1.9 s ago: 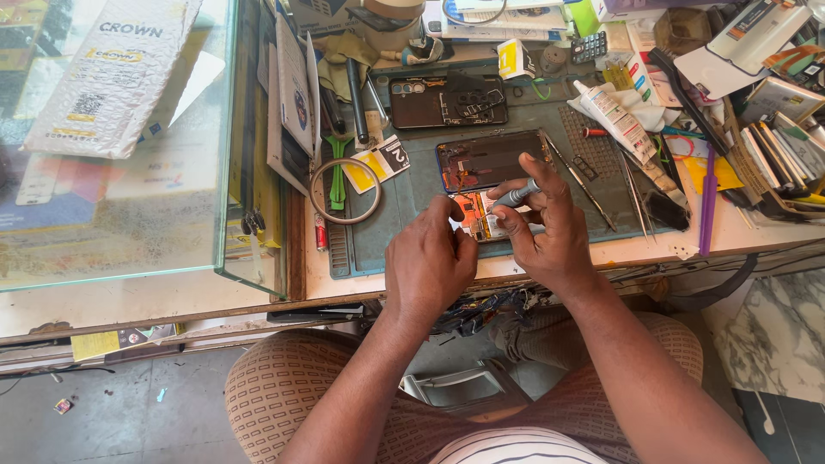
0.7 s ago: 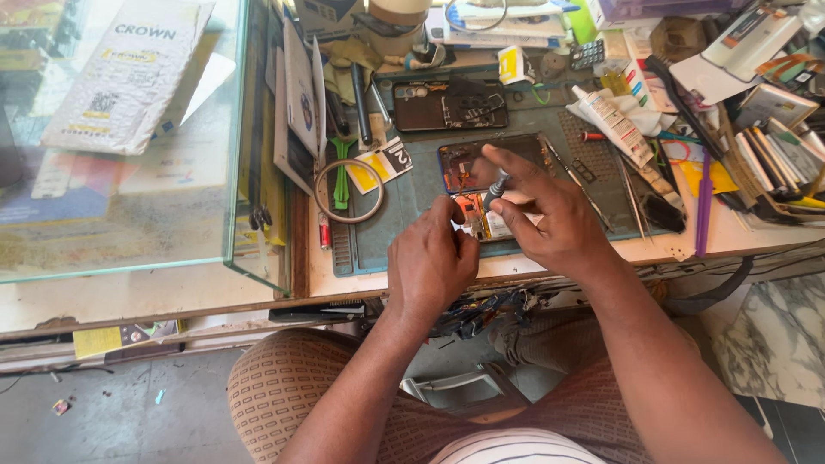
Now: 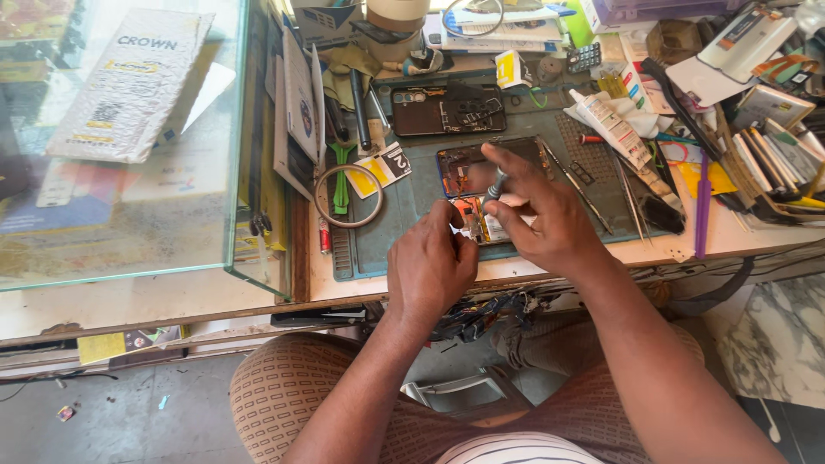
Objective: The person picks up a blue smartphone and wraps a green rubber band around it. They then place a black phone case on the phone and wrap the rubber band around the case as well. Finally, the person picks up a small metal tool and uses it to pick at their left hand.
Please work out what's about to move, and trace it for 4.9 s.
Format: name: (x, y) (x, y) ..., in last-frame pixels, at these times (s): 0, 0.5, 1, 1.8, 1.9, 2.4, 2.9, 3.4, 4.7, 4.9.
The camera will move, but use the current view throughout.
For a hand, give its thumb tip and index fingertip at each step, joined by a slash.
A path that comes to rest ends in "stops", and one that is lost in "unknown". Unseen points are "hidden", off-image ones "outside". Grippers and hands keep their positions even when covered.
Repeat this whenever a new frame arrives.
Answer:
blue smartphone: (494, 223) (494, 223) (494, 223) (494, 223) (494, 223) (494, 223) (494, 223) (503, 217) (495, 189) (496, 196)
blue phone back cover: (487, 165) (487, 165) (487, 165) (487, 165) (487, 165) (494, 160) (491, 163) (505, 216) hidden hidden
gray precision screwdriver: (495, 188) (493, 190) (492, 193) (600, 151) (602, 154) (599, 160) (596, 166) (593, 173) stops
left hand: (459, 235)/(449, 222) (459, 231)/(449, 220) (460, 233)/(449, 223) (442, 223)/(444, 218) (439, 220)/(442, 217) (437, 223)/(442, 219) (429, 224)/(434, 220) (423, 225)/(427, 223) (420, 211)/(410, 202) (450, 221)/(428, 198)
right hand: (487, 209)/(489, 146) (482, 209)/(482, 149) (481, 212)/(491, 154) (602, 172)/(613, 152) (585, 165)/(591, 138) (532, 170)/(513, 116) (544, 155)/(528, 137) (555, 248)/(536, 225) (527, 208)/(515, 177) (529, 217)/(511, 192)

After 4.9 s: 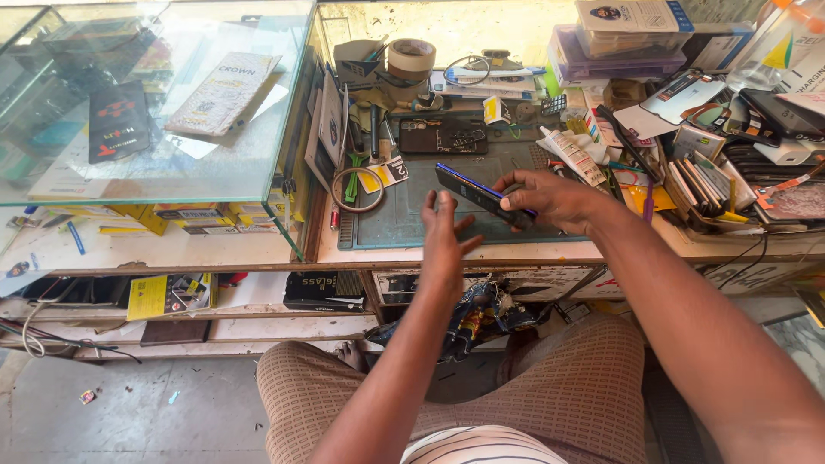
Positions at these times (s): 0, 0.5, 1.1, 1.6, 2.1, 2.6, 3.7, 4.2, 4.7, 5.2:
blue smartphone: (482, 196) (474, 219) (482, 219) (479, 215) (465, 211) (476, 213) (469, 246) (479, 251) (490, 265) (501, 283)
left hand: (439, 194)/(429, 193) (418, 214)/(481, 191) (426, 213)/(489, 194) (491, 202)/(442, 185) (480, 197)/(476, 197) (477, 205)/(487, 181) (441, 214)/(468, 237) (456, 224)/(480, 243) (470, 236)/(492, 255) (496, 270)/(507, 268)
right hand: (504, 206)/(494, 194) (487, 245)/(484, 211) (494, 254)/(491, 208) (496, 265)/(490, 212) (500, 252)/(493, 221) (549, 236)/(528, 260) (484, 297)/(525, 315) (482, 289)/(521, 308) (483, 273)/(518, 292) (508, 275)/(554, 294)

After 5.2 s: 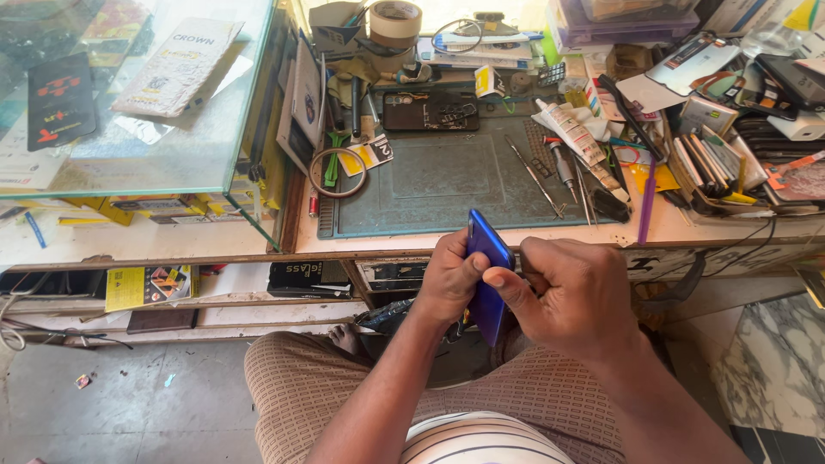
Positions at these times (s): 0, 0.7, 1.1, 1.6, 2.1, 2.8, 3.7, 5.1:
blue smartphone: (489, 275) (504, 310) (522, 315) (510, 274) (494, 276) (488, 216) (488, 211) (482, 205)
left hand: (482, 262)/(497, 256) (521, 334)/(490, 297) (527, 343)/(494, 307) (478, 279)/(479, 263) (498, 286)/(497, 268) (468, 222)/(478, 200) (486, 212)/(487, 200) (464, 204)/(473, 196)
right hand: (492, 272)/(544, 291) (521, 305)/(544, 321) (531, 333)/(533, 305) (542, 294)/(536, 256) (532, 288)/(532, 268) (502, 235)/(498, 187) (495, 224)/(493, 198) (501, 226)/(501, 190)

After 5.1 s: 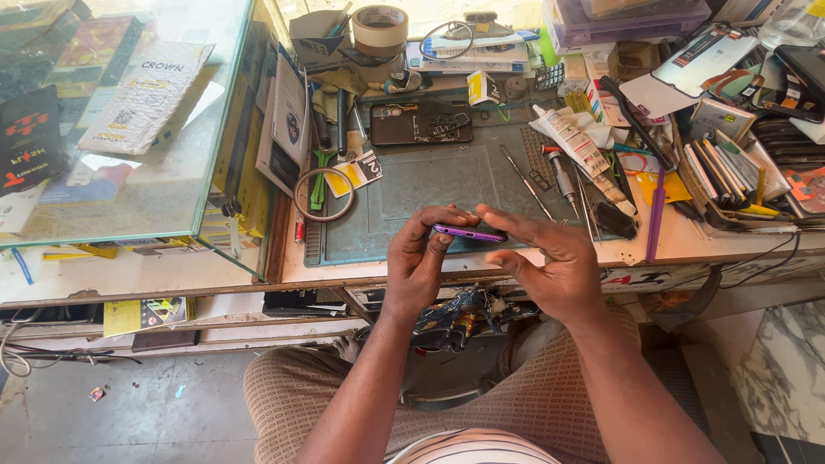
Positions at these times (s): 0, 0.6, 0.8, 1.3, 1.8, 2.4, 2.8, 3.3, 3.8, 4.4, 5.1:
blue smartphone: (469, 233) (495, 224) (496, 230) (492, 230) (488, 236) (462, 240) (463, 223) (479, 238) (491, 236) (488, 239) (451, 249)
left hand: (450, 233)/(460, 222) (473, 235)/(470, 220) (471, 234)/(465, 224) (464, 236)/(459, 228) (435, 241)/(448, 222) (440, 243)/(448, 226) (456, 232)/(461, 208) (460, 243)/(468, 224) (465, 250)/(470, 230) (449, 251)/(455, 214) (432, 253)/(449, 230)
right hand: (489, 258)/(488, 219) (525, 239)/(532, 191) (497, 240)/(496, 211) (490, 244)/(489, 217) (509, 252)/(512, 220) (481, 255)/(474, 223) (487, 234)/(487, 205) (487, 243)/(482, 220) (520, 246)/(516, 214) (516, 250)/(517, 230) (465, 250)/(462, 229)

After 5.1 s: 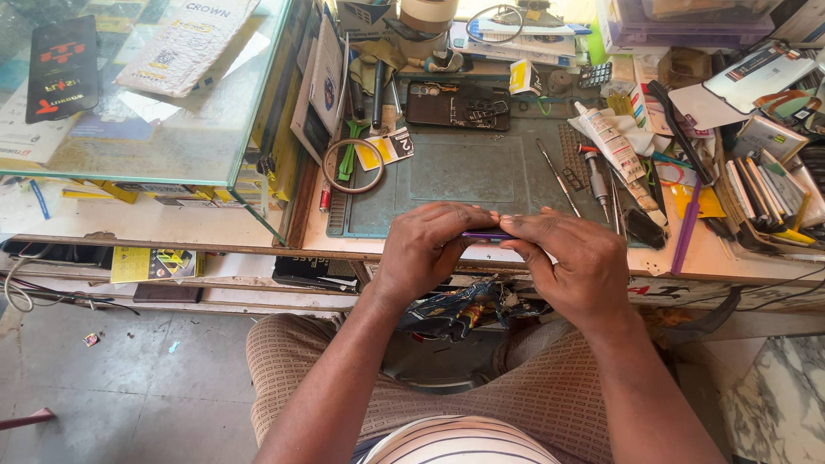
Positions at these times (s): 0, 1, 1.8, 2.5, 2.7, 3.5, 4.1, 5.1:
blue smartphone: (489, 236) (497, 231) (508, 272) (512, 284) (512, 286) (508, 287) stops
left hand: (467, 238)/(489, 217) (463, 242)/(487, 220) (496, 297)/(488, 237) (499, 311)/(492, 245) (502, 314)/(493, 246) (506, 321)/(488, 249) (509, 326)/(491, 254) (507, 327)/(489, 255)
right hand: (503, 238)/(505, 217) (505, 249)/(509, 205) (562, 265)/(581, 191) (545, 305)/(562, 221) (548, 312)/(561, 220) (542, 303)/(552, 223) (545, 308)/(552, 225) (539, 314)/(550, 225)

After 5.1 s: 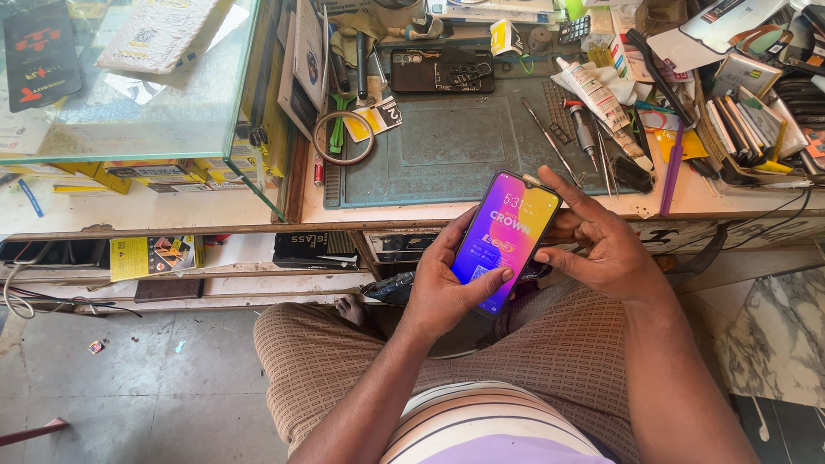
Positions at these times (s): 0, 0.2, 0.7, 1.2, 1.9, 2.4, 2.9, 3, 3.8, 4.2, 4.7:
blue smartphone: (505, 242) (506, 242) (507, 240) (510, 253) (513, 254) (517, 261) (469, 233) (448, 230) (426, 250) stops
small metal tool: hidden hidden hidden hidden hidden hidden hidden hidden (503, 227) (488, 285) (492, 290)
left hand: (509, 274)/(486, 209) (510, 276)/(486, 209) (509, 273)/(484, 207) (510, 289)/(492, 221) (482, 269)/(480, 252) (477, 273)/(485, 251) (461, 237)/(457, 223) (441, 226)/(437, 217) (429, 226)/(411, 214) (441, 233)/(410, 213) (449, 235)/(411, 213)
right hand: (540, 259)/(543, 171) (540, 259)/(544, 172) (538, 256)/(544, 171) (542, 250)/(540, 194) (556, 248)/(549, 231) (553, 276)/(555, 254) (500, 261)/(505, 243) (523, 224)/(522, 212) (523, 231)/(520, 224) (503, 289)/(493, 277) (503, 294)/(495, 279)

